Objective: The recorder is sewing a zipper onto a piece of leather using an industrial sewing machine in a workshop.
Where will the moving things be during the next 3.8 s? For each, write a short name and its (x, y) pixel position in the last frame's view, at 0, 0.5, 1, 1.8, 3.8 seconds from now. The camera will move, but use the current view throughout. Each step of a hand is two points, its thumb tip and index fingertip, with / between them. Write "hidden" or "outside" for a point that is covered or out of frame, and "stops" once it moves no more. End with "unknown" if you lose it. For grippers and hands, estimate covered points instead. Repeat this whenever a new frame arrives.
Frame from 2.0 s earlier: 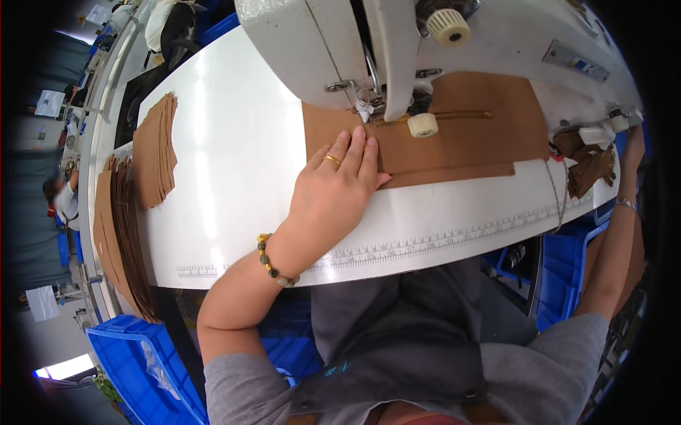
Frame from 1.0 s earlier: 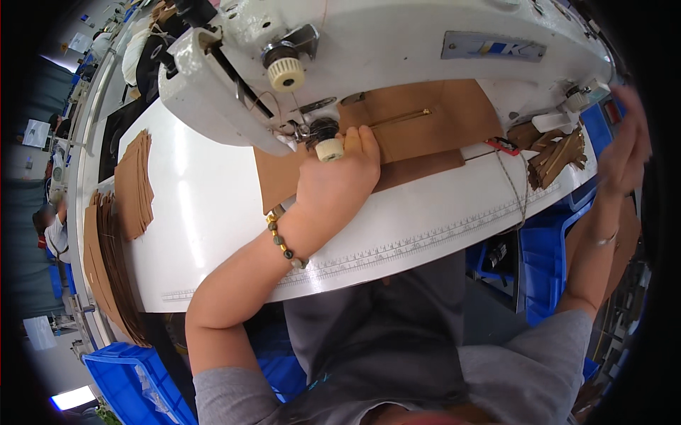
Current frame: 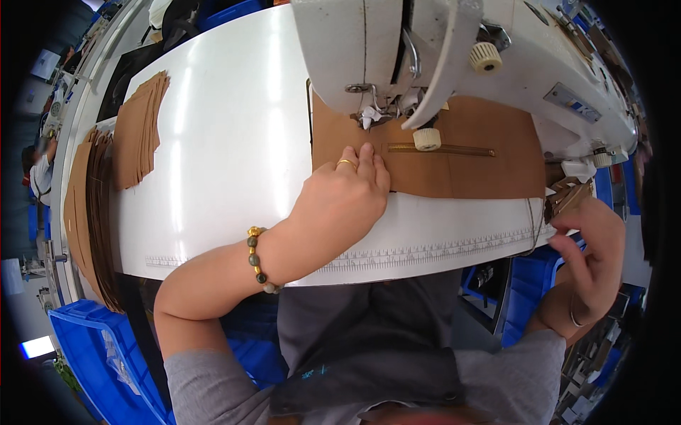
brown leather panel with zipper: (431, 154) (394, 133) (386, 134) (381, 130) (408, 135)
left hand: (353, 187)/(367, 157) (317, 158)/(325, 144) (326, 196)/(322, 158) (344, 97)/(347, 83) (376, 169)/(371, 137)
right hand: (539, 251)/(547, 212) (406, 158)/(415, 148) (401, 157)/(393, 139) (400, 148)/(399, 138) unknown

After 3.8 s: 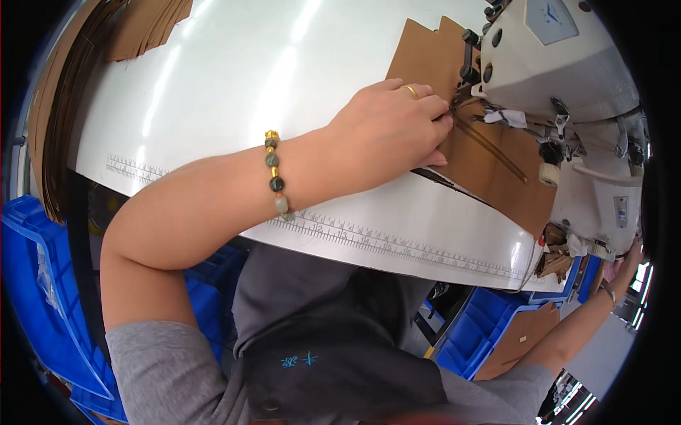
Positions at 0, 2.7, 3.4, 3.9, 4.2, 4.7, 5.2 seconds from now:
left hand: (433, 157)/(443, 123) (415, 154)/(429, 119) (413, 153)/(424, 119) (417, 150)/(427, 116) (413, 145)/(422, 112) (395, 139)/(416, 106) (394, 139)/(413, 101)
right hand: (636, 245)/(631, 237) (604, 260)/(607, 248) (446, 153)/(452, 148) (448, 151)/(452, 143) (449, 148)/(452, 130) (438, 148)/(440, 125) (429, 147)/(429, 132)

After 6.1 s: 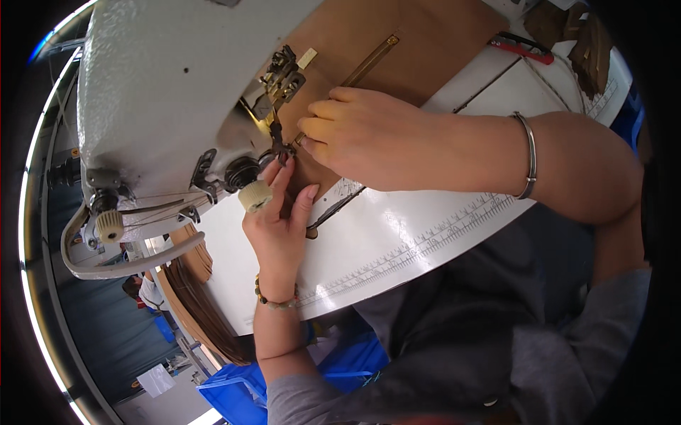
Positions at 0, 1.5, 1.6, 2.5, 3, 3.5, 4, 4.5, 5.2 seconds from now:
brown leather panel with zipper: (362, 76) (356, 78) (355, 77) (367, 76) (368, 88) (332, 135) (338, 142) (336, 159) (356, 147)
red-handled thread snips: (521, 48) (521, 48) (521, 48) (521, 48) (521, 48) (521, 48) (521, 48) (521, 48) (563, 73)
left hand: (317, 186)/(290, 161) (249, 177)/(255, 184) (242, 177)/(250, 186) (323, 201)/(301, 179) (310, 200)/(308, 167) (330, 187)/(317, 161) (370, 219)/(354, 188) (314, 201)/(326, 172) (316, 178)/(327, 154)
right hand: (344, 156)/(332, 146) (345, 154)/(323, 141) (347, 153)/(323, 140) (352, 155)/(322, 138) (361, 169)/(327, 133) unknown

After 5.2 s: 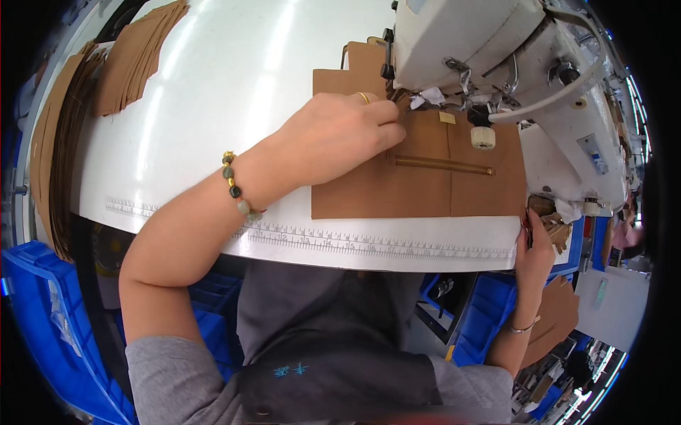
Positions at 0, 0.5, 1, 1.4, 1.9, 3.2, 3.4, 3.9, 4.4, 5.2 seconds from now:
brown leather panel with zipper: (426, 154) (426, 160) (428, 158) (425, 158) (421, 154) (413, 155) (413, 155) (413, 156) (413, 154) (413, 162)
red-handled thread snips: (528, 228) (531, 249) (554, 283) (578, 310) (440, 170) (417, 152) (416, 153) (413, 153) (415, 155) (413, 141)
left hand: (368, 137)/(391, 133) (353, 136)/(389, 135) (345, 127)/(394, 134) (346, 129)/(393, 135) (344, 129)/(391, 135) (370, 174)/(361, 140) stops
right hand: (525, 229)/(530, 209) (535, 272)/(535, 251) (547, 291)/(538, 289) (577, 313)/(578, 308) (439, 178)/(451, 166) (411, 166)/(424, 150) (411, 166)/(422, 150) (407, 164)/(419, 148) (411, 166)/(422, 151) (408, 150)/(423, 149)

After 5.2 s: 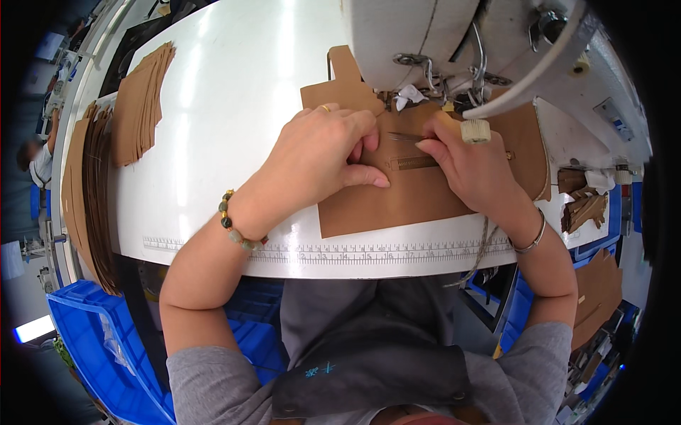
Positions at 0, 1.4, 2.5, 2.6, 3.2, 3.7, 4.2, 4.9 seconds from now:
brown leather panel with zipper: (424, 157) (426, 152) (430, 154) (437, 151) (432, 126) (430, 118) (440, 117) (435, 113)
red-handled thread snips: (415, 138) (419, 157) (560, 183) (570, 203) (562, 202) stops
left hand: (379, 181)/(363, 148) (371, 172)/(369, 161) (377, 211)/(363, 134) (383, 205)/(369, 127) (385, 143)/(363, 85) (403, 137)/(373, 82) (409, 133)/(381, 79) (407, 130)/(381, 76)
right hand: (416, 145)/(434, 140) (421, 168)/(429, 144) (563, 190)/(569, 188) (570, 208)/(575, 205) (446, 193)/(446, 132) (478, 178)/(479, 127) unknown

